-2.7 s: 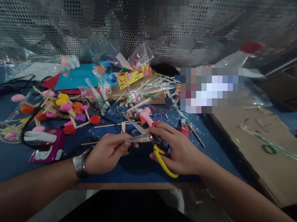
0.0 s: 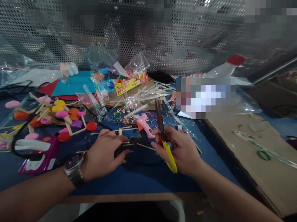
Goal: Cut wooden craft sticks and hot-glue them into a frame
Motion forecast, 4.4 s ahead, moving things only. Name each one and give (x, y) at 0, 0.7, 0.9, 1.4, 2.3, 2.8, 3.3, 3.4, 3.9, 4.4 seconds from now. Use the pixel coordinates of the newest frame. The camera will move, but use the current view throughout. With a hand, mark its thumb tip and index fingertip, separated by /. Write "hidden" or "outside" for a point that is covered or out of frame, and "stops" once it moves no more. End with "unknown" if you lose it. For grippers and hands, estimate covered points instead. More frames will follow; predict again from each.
scissors with yellow and red handles: (163, 137) (145, 143) (144, 143) (153, 141) (156, 137) (151, 147) (143, 152) stops
small bunch of thin wooden sticks: (126, 145) (124, 170) (122, 173) (115, 155) (103, 130) (111, 138) (116, 146) stops
left hand: (127, 149)/(128, 142) (133, 170)/(116, 176) (133, 172)/(115, 177) (127, 155)/(122, 158) (110, 126)/(110, 138) (115, 138)/(122, 142) (118, 147)/(123, 149) stops
right hand: (153, 143)/(151, 135) (150, 148)/(140, 137) (150, 149)/(140, 138) (146, 152)/(144, 137) (142, 151)/(141, 134) (142, 153)/(139, 135) (136, 159)/(130, 142) (135, 160)/(129, 142) (136, 164)/(128, 145) (135, 161)/(128, 145)

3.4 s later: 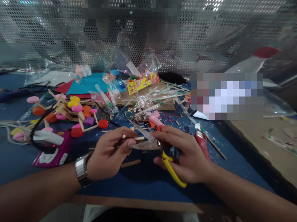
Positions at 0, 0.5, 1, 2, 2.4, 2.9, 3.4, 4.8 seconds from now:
scissors with yellow and red handles: (161, 149) (161, 150) (160, 150) (159, 150) (162, 147) (163, 143) (168, 140) (155, 138)
small bunch of thin wooden sticks: (132, 139) (132, 141) (132, 141) (135, 141) (133, 139) (129, 134) stops
left hand: (136, 139)/(139, 142) (136, 142)/(140, 144) (136, 140)/(140, 142) (141, 141)/(142, 144) (140, 139)/(141, 145) (134, 134)/(139, 136) (134, 133)/(144, 125) (135, 135)/(134, 151)
right hand: (153, 157)/(146, 136) (153, 161)/(144, 140) (152, 158)/(144, 140) (151, 153)/(147, 140) (152, 155)/(150, 139) (153, 148)/(149, 135) (156, 146)/(155, 126) (153, 140)/(146, 129)

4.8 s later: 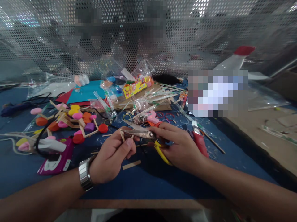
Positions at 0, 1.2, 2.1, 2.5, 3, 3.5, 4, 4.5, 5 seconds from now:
scissors with yellow and red handles: (153, 138) (156, 137) (157, 137) (155, 135) (169, 128) (160, 134) (170, 131) (159, 141) (160, 141)
small bunch of thin wooden sticks: (125, 136) (112, 124) (108, 152) (114, 156) (141, 140) (141, 144) (136, 133) (132, 134) (132, 133)
left hand: (132, 137)/(133, 152) (123, 128)/(120, 126) (108, 155)/(106, 156) (109, 160)/(107, 161) (144, 143)/(141, 145) (149, 147)/(146, 150) (141, 133)/(140, 147) (134, 132)/(138, 139) (134, 133)/(138, 135)
right hand: (151, 140)/(143, 130) (149, 142)/(148, 129) (149, 141)/(148, 129) (148, 141)/(148, 129) (155, 144)/(155, 129) (150, 142)/(149, 132) (156, 142)/(156, 122) (149, 147)/(149, 135) (149, 150)/(147, 133)

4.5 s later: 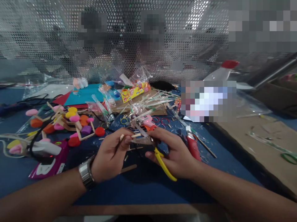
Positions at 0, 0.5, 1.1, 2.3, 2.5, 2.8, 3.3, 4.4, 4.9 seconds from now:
left hand: (131, 136)/(134, 143) (131, 137)/(135, 139) (131, 136)/(136, 138) (137, 138)/(136, 149) (138, 138)/(138, 148) (137, 139)/(136, 149) (137, 139)/(138, 150) (135, 141)/(142, 144) (136, 139)/(141, 144)
right hand: (145, 151)/(145, 139) (145, 153)/(144, 137) (146, 151)/(142, 137) (145, 154)/(146, 140) (147, 155)/(147, 141) (146, 154)/(146, 139) (147, 155)/(145, 137) (147, 159)/(144, 138) (146, 155)/(143, 137)

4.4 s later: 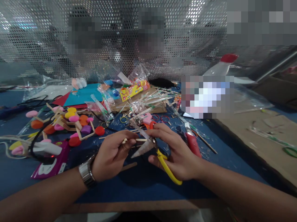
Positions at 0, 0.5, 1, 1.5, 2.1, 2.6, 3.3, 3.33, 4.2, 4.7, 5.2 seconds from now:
scissors with yellow and red handles: (156, 146) (155, 144) (154, 142) (155, 143) (155, 142) (155, 142) (154, 141) (154, 141) (150, 146) (151, 145) (160, 136)
small bunch of thin wooden sticks: (131, 140) (131, 139) (131, 139) (130, 137) (130, 137) (129, 137) (128, 137) (128, 137) (116, 139) (117, 136) (118, 131)
left hand: (134, 139)/(141, 142) (135, 138)/(140, 142) (136, 137)/(143, 142) (135, 136)/(137, 141) (134, 138)/(138, 140) (134, 139)/(138, 140) (133, 137)/(137, 136) (133, 137)/(137, 136) (133, 139)/(131, 141) (132, 134)/(129, 141) (130, 127)/(132, 129)
right hand: (147, 157)/(143, 136) (145, 153)/(142, 135) (143, 152)/(142, 136) (145, 152)/(144, 134) (144, 152)/(144, 134) (144, 152)/(146, 135) (144, 146)/(144, 134) (144, 146)/(144, 133) (141, 152)/(139, 141) (142, 150)/(141, 139) (148, 141)/(147, 127)

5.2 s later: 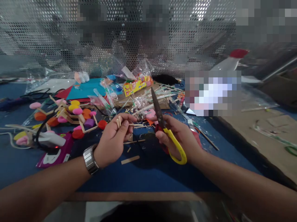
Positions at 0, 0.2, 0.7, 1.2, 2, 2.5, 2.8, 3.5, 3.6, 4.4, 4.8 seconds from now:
scissors with yellow and red handles: (165, 128) (165, 129) (161, 130) (193, 131) (191, 130) stops
small bunch of thin wooden sticks: (122, 123) (120, 121) (116, 122) (125, 133) (127, 138) (134, 140) (133, 142) (133, 140) (133, 140) (134, 136) (133, 134)
left hand: (134, 120)/(135, 122) (128, 121)/(131, 118) (123, 130)/(125, 117) (132, 126)/(131, 121) (133, 129)/(135, 120) (142, 139)/(138, 116) (144, 135)/(139, 115) (142, 137)/(139, 113) (143, 136)/(140, 113) (146, 131)/(142, 130) (144, 129)/(142, 128)
right hand: (151, 134)/(150, 121) (152, 131)/(151, 120) (148, 132)/(149, 115) (179, 127)/(180, 117) (152, 140)/(149, 116) (128, 155)/(126, 127) (127, 153)/(126, 128) (128, 151)/(127, 128) (128, 150)/(127, 128) (131, 148)/(129, 123) (132, 148)/(130, 122)

